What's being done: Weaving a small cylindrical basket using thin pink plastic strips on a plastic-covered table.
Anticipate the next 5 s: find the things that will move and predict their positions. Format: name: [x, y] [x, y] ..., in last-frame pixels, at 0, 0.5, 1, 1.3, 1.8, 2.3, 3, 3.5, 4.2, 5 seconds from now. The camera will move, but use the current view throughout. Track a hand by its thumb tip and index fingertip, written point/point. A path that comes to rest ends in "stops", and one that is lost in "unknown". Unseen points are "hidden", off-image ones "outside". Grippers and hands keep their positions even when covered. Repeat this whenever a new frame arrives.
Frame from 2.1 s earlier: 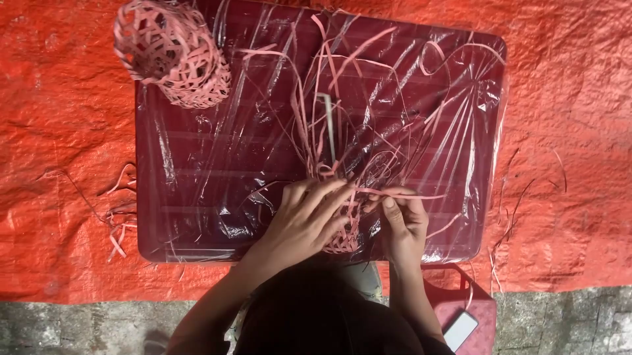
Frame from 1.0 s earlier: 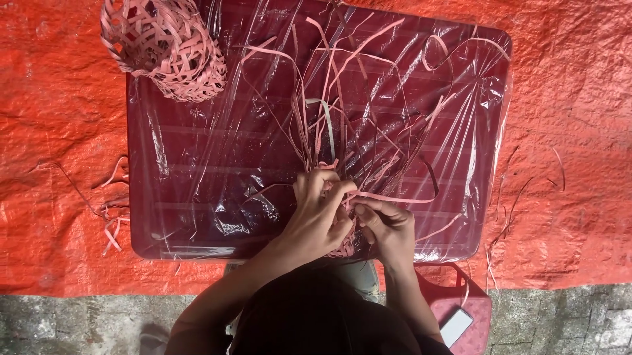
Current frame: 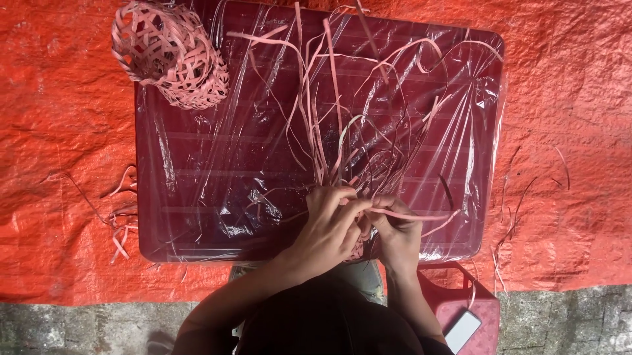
left hand: [347, 223]/[370, 206] [358, 210]/[363, 202] [362, 206]/[362, 200] [354, 197]/[353, 201] [345, 191]/[343, 195] [344, 192]/[342, 195] [329, 204]/[352, 169] [336, 198]/[355, 193] [344, 293]/[351, 223] [316, 228]/[336, 217]
right hand: [368, 206]/[368, 206] [366, 210]/[368, 208] [365, 203]/[367, 197] [382, 196]/[377, 192] [375, 195]/[369, 200] [352, 199]/[354, 190] [347, 203]/[351, 197] [350, 205]/[357, 200] [351, 210]/[354, 201] [357, 216]/[354, 205]

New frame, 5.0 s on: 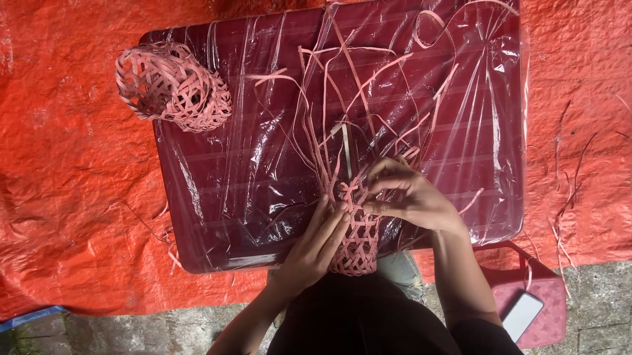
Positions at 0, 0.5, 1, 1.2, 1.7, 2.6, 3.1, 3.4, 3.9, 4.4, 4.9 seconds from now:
unfinished pink woven basket with loose strips: [355, 232] [358, 234] [354, 214] [359, 210] [359, 217] [350, 223] [348, 227] [350, 232] [346, 227] [345, 232] [352, 225]
left hand: [331, 230]/[348, 217] [326, 227]/[332, 223] [361, 232]/[315, 190] [366, 247]/[329, 192] [375, 263]/[360, 192] [355, 267]/[343, 206] [350, 273]/[340, 212] [332, 271]/[321, 217] [336, 256]/[318, 213] [335, 261]/[317, 215] [342, 263]/[332, 210]
right hand: [370, 213]/[365, 202] [410, 228]/[431, 204] [383, 206]/[387, 197] [378, 195]/[381, 180] [371, 200]/[373, 190] [366, 214]/[366, 200] [370, 221]/[363, 206] [382, 218]/[381, 201] [369, 224]/[366, 204] [369, 229]/[367, 214] [374, 208]/[368, 198]

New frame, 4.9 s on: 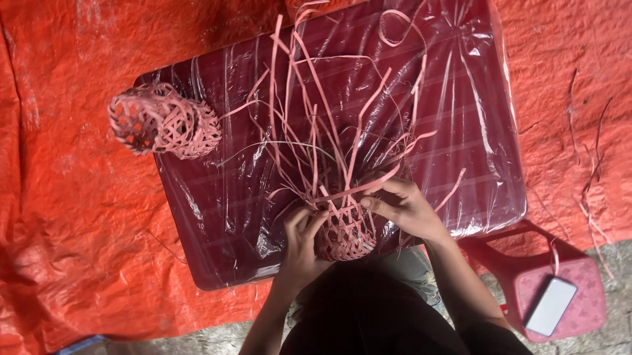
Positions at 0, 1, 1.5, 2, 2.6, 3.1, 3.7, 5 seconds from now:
long thin pink plastic strip: [444, 199] [440, 204] [537, 194] [533, 171] [528, 143] [469, 184] [512, 172] [484, 238]
left hand: [342, 265]/[326, 214] [347, 266]/[323, 211] [342, 254]/[322, 208] [347, 240]/[322, 203] [342, 237]/[321, 202] [344, 242]/[318, 198] [351, 244]/[329, 209] [343, 245]/[332, 200]
right hand: [364, 206]/[357, 198] [459, 189]/[467, 171] outside unknown

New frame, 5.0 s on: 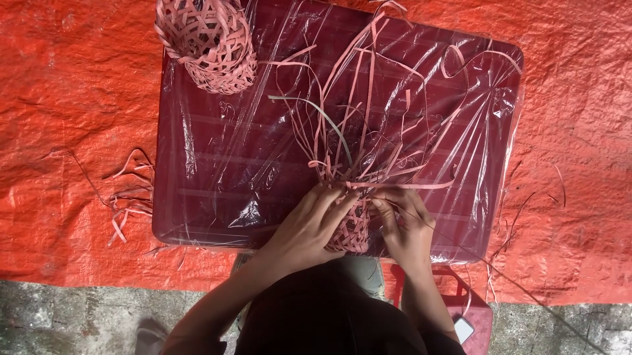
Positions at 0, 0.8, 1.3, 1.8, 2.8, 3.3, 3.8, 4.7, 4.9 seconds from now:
long thin pink plastic strip: [499, 271] [500, 238] [501, 238] [501, 219] [483, 164] [488, 193] [473, 174] [468, 170] [468, 144]
left hand: [344, 240]/[361, 194] [351, 258]/[358, 190] [342, 254]/[357, 209] [343, 255]/[362, 205] [344, 257]/[360, 206] [347, 253]/[364, 197] [343, 260]/[352, 189] [348, 262]/[361, 189] [343, 259]/[361, 188]

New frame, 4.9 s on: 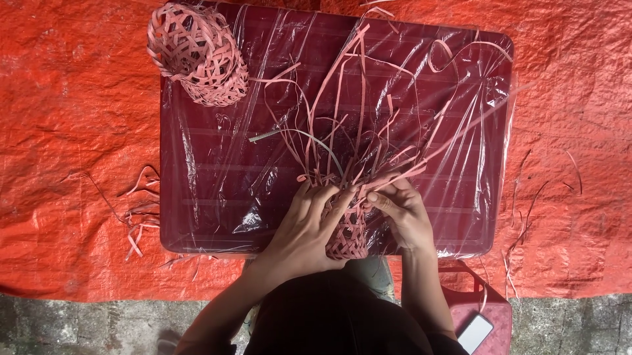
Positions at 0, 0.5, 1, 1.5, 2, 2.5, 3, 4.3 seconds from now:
long thin pink plastic strip: [457, 136] [433, 126] [453, 138] [457, 144] [462, 132] [464, 140] [470, 138] [452, 121]
left hand: [343, 258]/[354, 187] [338, 261]/[352, 190] [340, 260]/[356, 198] [338, 263]/[353, 206] [340, 262]/[354, 211] [343, 262]/[344, 215] [338, 255]/[343, 215] [349, 261]/[344, 220]
right hand: [373, 195]/[376, 186] [393, 182]/[382, 178] [382, 191]/[379, 180] [412, 182]/[386, 191] [377, 187]/[372, 189] [373, 199]/[366, 195] [359, 204]/[353, 196] [364, 206]/[363, 209]

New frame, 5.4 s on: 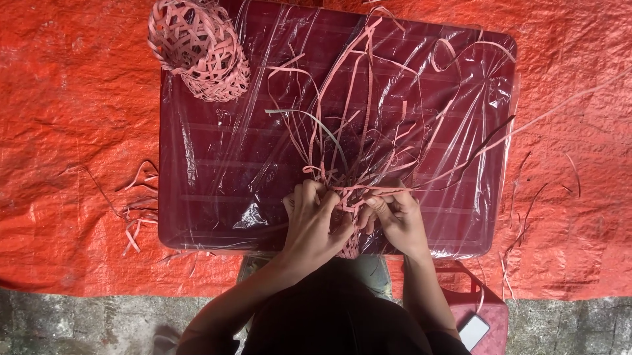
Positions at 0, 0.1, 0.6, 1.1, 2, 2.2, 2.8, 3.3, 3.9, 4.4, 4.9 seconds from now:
unfinished pink woven basket with loose strips: [348, 222] [348, 222] [349, 222] [350, 223] [351, 223] [350, 223] [341, 229] [338, 233] [337, 248] [333, 254] [333, 236]
long thin pink plastic strip: [494, 145] [498, 152] [495, 163] [490, 143] [477, 109] [462, 102] [453, 115] [441, 107] [423, 127] [409, 134] [407, 120]
left hand: [345, 219]/[335, 214] [344, 219]/[335, 214] [344, 219]/[337, 214] [345, 222]/[337, 216] [347, 218]/[340, 212] [349, 214]/[342, 208] [348, 203]/[352, 193] [345, 199]/[346, 198] [346, 259]/[347, 214] [334, 246]/[347, 226] [339, 218]/[348, 197]
right hand: [370, 201]/[367, 200] [368, 202]/[366, 201] [365, 201]/[364, 204] [365, 203]/[363, 204] [370, 197]/[365, 196] [369, 196]/[369, 180] [366, 203]/[361, 200] [361, 206]/[354, 203] [373, 221]/[364, 211] [390, 222]/[383, 240] [390, 213]/[394, 210]

